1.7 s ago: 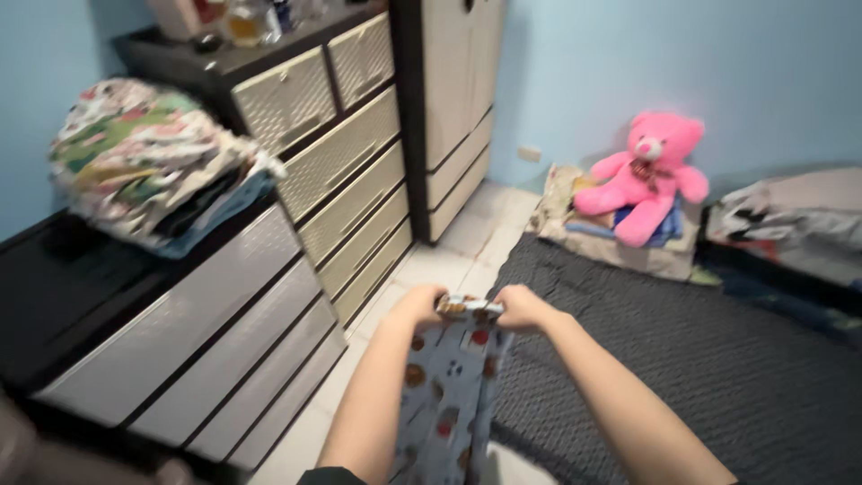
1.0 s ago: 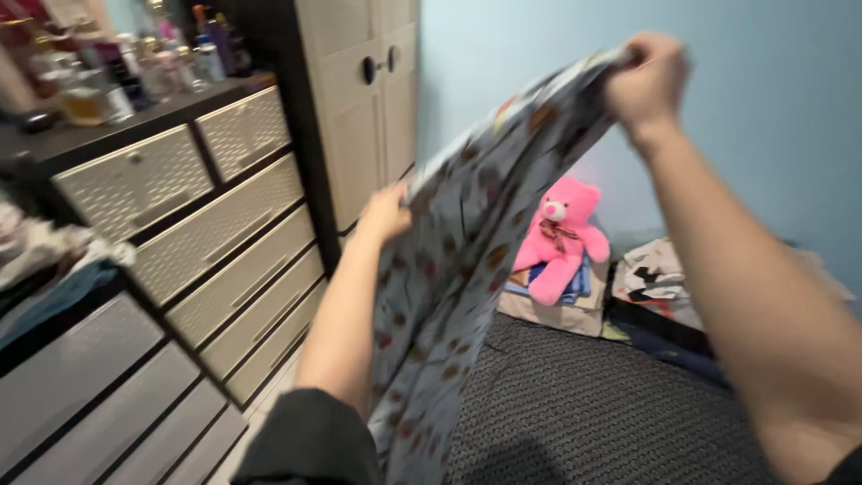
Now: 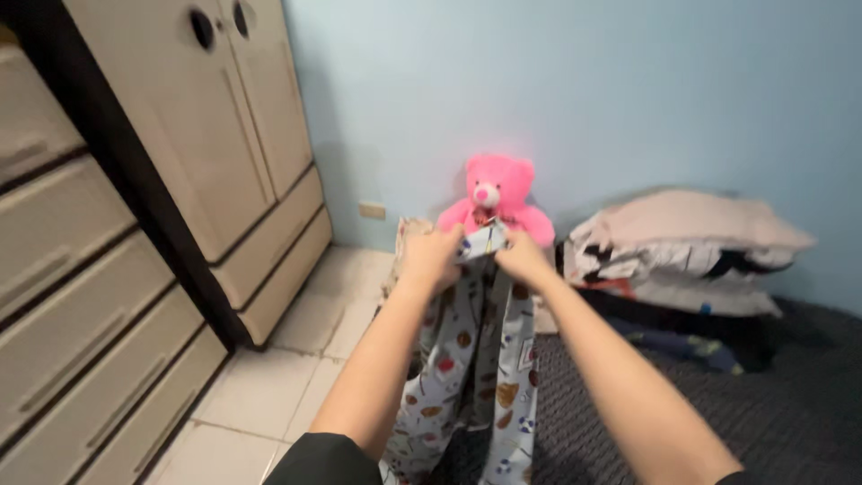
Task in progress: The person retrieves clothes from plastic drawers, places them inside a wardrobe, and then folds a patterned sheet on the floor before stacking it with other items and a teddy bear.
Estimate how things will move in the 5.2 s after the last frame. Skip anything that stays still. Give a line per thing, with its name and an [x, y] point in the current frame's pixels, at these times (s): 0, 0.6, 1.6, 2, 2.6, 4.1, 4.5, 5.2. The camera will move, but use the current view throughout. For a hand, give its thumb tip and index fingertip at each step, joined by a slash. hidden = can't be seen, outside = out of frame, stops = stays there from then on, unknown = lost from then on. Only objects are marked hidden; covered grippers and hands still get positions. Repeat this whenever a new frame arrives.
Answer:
light blue sports-patterned sheet: [471, 357] [440, 381] [443, 396] [449, 374] [410, 375] [404, 418] [409, 415] [407, 411]
left hand: [450, 262]/[464, 233] [370, 306]/[372, 308] [415, 340]/[421, 335] [403, 351]/[406, 344] [350, 315]/[355, 310] [387, 345]/[386, 339] [406, 336]/[397, 327] [384, 350]/[383, 343]
right hand: [498, 254]/[493, 246] [499, 271]/[511, 251] [489, 269]/[490, 268] [525, 207]/[528, 207] [514, 307]/[529, 304] [414, 317]/[418, 314] [394, 305]/[389, 316] [422, 319]/[420, 318]

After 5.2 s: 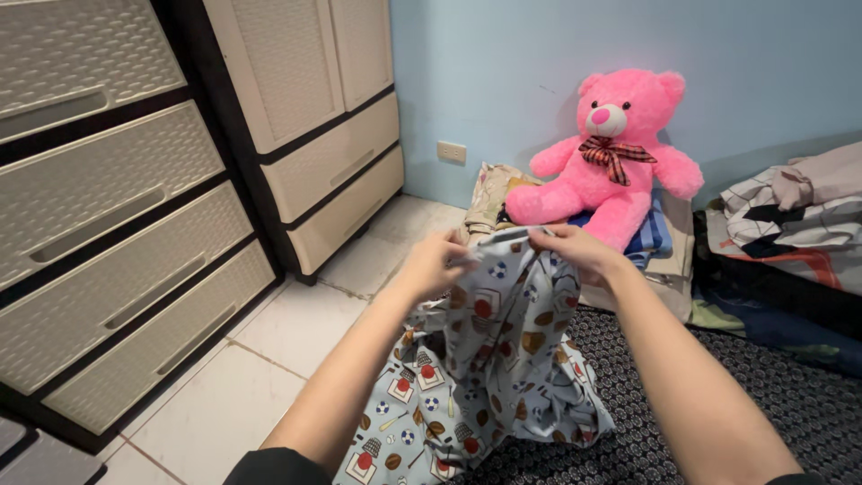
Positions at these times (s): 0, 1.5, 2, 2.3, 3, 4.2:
light blue sports-patterned sheet: [492, 357] [416, 285] [426, 345] [466, 376] [480, 341] [524, 334]
left hand: [472, 269]/[472, 261] [90, 124]/[87, 127] [229, 229]/[241, 233] [427, 326]/[423, 322] [474, 282]/[471, 274] [408, 309]/[411, 297]
right hand: [529, 239]/[522, 242] [707, 163]/[699, 158] [671, 240]/[657, 238] [592, 308]/[593, 301] [567, 177]/[556, 170] [661, 176]/[646, 157]

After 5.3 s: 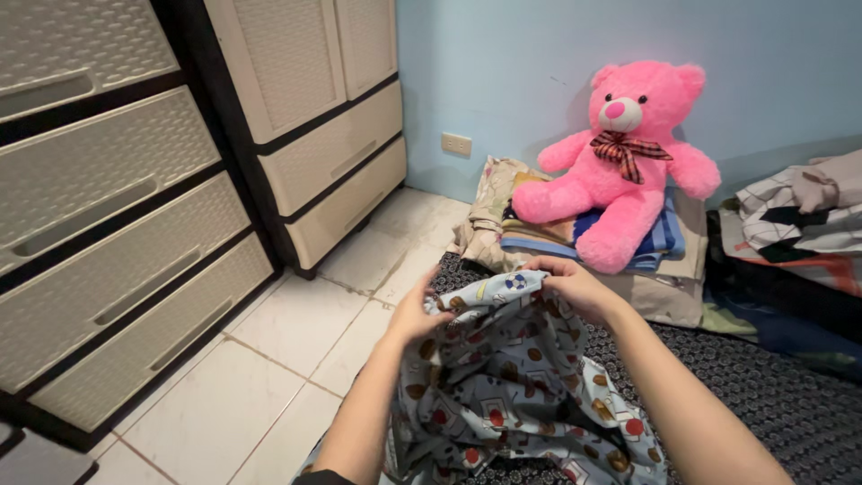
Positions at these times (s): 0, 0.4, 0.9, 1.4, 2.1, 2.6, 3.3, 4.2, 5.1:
light blue sports-patterned sheet: [505, 384] [489, 369] [493, 372] [478, 332] [429, 298] [435, 309] [472, 384] [453, 358] [479, 335]
left hand: [449, 316]/[436, 269] [479, 238]/[480, 227] [487, 277]/[486, 271] [436, 161]/[451, 147] [205, 94]/[211, 107] [170, 175]/[164, 182] [390, 338]/[394, 343] [331, 291]/[316, 274] [496, 253]/[493, 227]
right hand: [542, 286]/[525, 274] [504, 296]/[504, 250] [516, 251]/[509, 245] [528, 273]/[522, 252] [572, 279]/[577, 247] [724, 196]/[729, 189] [681, 240]/[696, 238] [669, 168]/[694, 143] [524, 236]/[511, 228]

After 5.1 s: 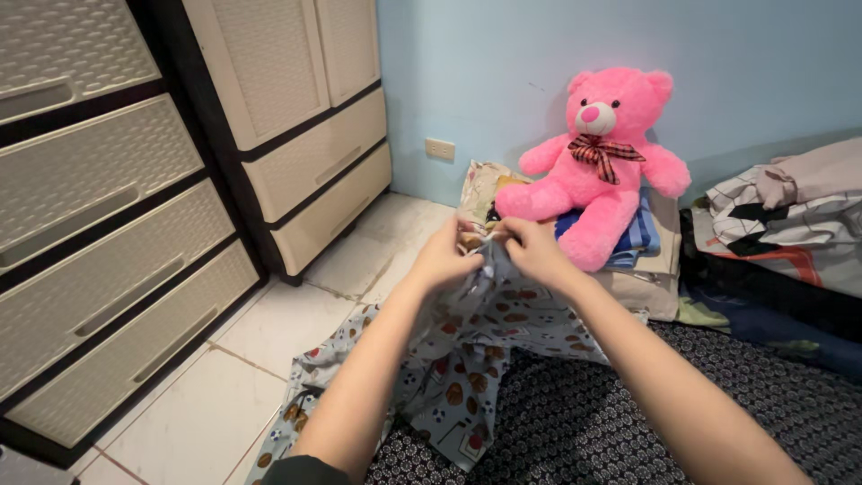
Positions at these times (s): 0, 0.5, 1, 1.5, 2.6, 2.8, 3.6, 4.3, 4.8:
light blue sports-patterned sheet: [465, 337] [476, 338] [492, 296] [493, 271] [491, 334] [502, 323] [485, 242] [501, 314] [500, 307]
left hand: [478, 256]/[474, 231] [495, 250]/[460, 220] [439, 276]/[432, 259] [348, 238]/[336, 235] [478, 208]/[478, 198] [465, 210]/[473, 190] [441, 87]/[449, 64] [338, 332]/[337, 321] [413, 379]/[414, 365]
right hand: [503, 238]/[491, 232] [486, 220]/[480, 217] [536, 141]/[540, 151] [723, 46]/[705, 63] [479, 265]/[497, 221] [521, 233]/[519, 237] [545, 203]/[557, 195] [608, 241]/[612, 231] [637, 202]/[635, 193]

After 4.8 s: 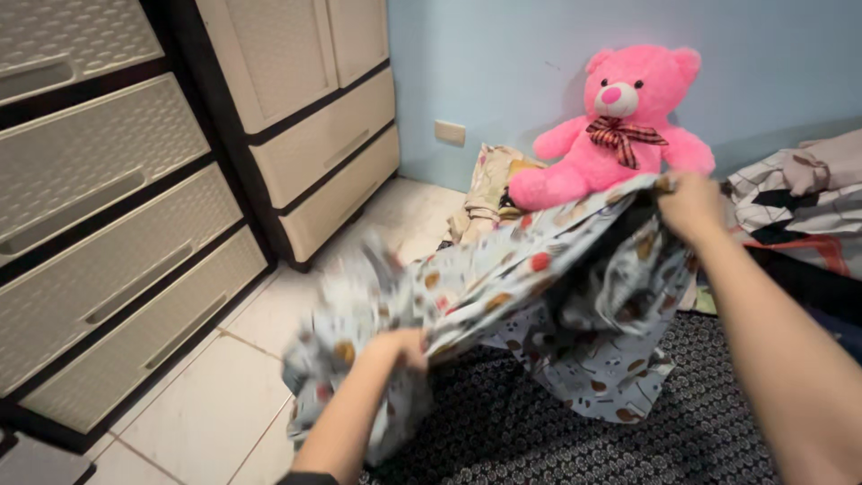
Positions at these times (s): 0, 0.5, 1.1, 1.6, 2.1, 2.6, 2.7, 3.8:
light blue sports-patterned sheet: [512, 296] [478, 277] [435, 354] [485, 303] [473, 343] [458, 347] [459, 347] [477, 323]
left hand: [421, 364]/[421, 350] [359, 231]/[355, 204] [411, 390]/[407, 340] [378, 209]/[379, 201] [438, 289]/[445, 268] [428, 268]/[425, 256] [414, 271]/[410, 251] [439, 325]/[411, 276]
right hand: [661, 194]/[659, 184] [677, 221]/[674, 207] [536, 343]/[511, 289] [646, 229]/[653, 209] [493, 272]/[483, 260] [501, 272]/[494, 254] [496, 292]/[488, 263] [502, 262]/[520, 259]

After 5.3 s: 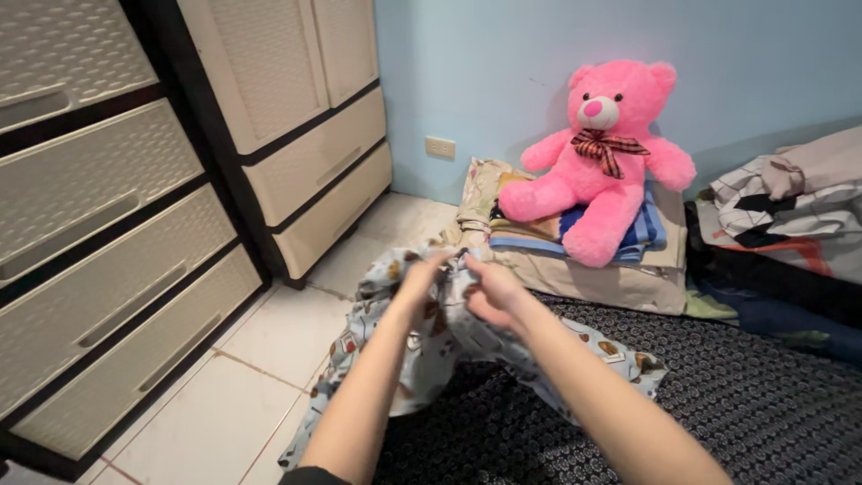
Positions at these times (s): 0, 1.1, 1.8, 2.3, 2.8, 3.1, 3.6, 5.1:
light blue sports-patterned sheet: [444, 337] [440, 293] [427, 228] [408, 220] [399, 234] [422, 278] [423, 164] [432, 345]
left hand: [445, 257]/[450, 260] [436, 147]/[438, 135] outside outside [194, 139]/[191, 135] [263, 163]/[262, 148] [243, 112]/[248, 101] [507, 357]/[496, 324]
right hand: [465, 254]/[450, 260] [441, 269]/[429, 274] [476, 225]/[482, 212] [530, 214]/[541, 210] [598, 160]/[584, 155] [583, 182]/[583, 166] [654, 151]/[636, 121] [510, 322]/[507, 333]

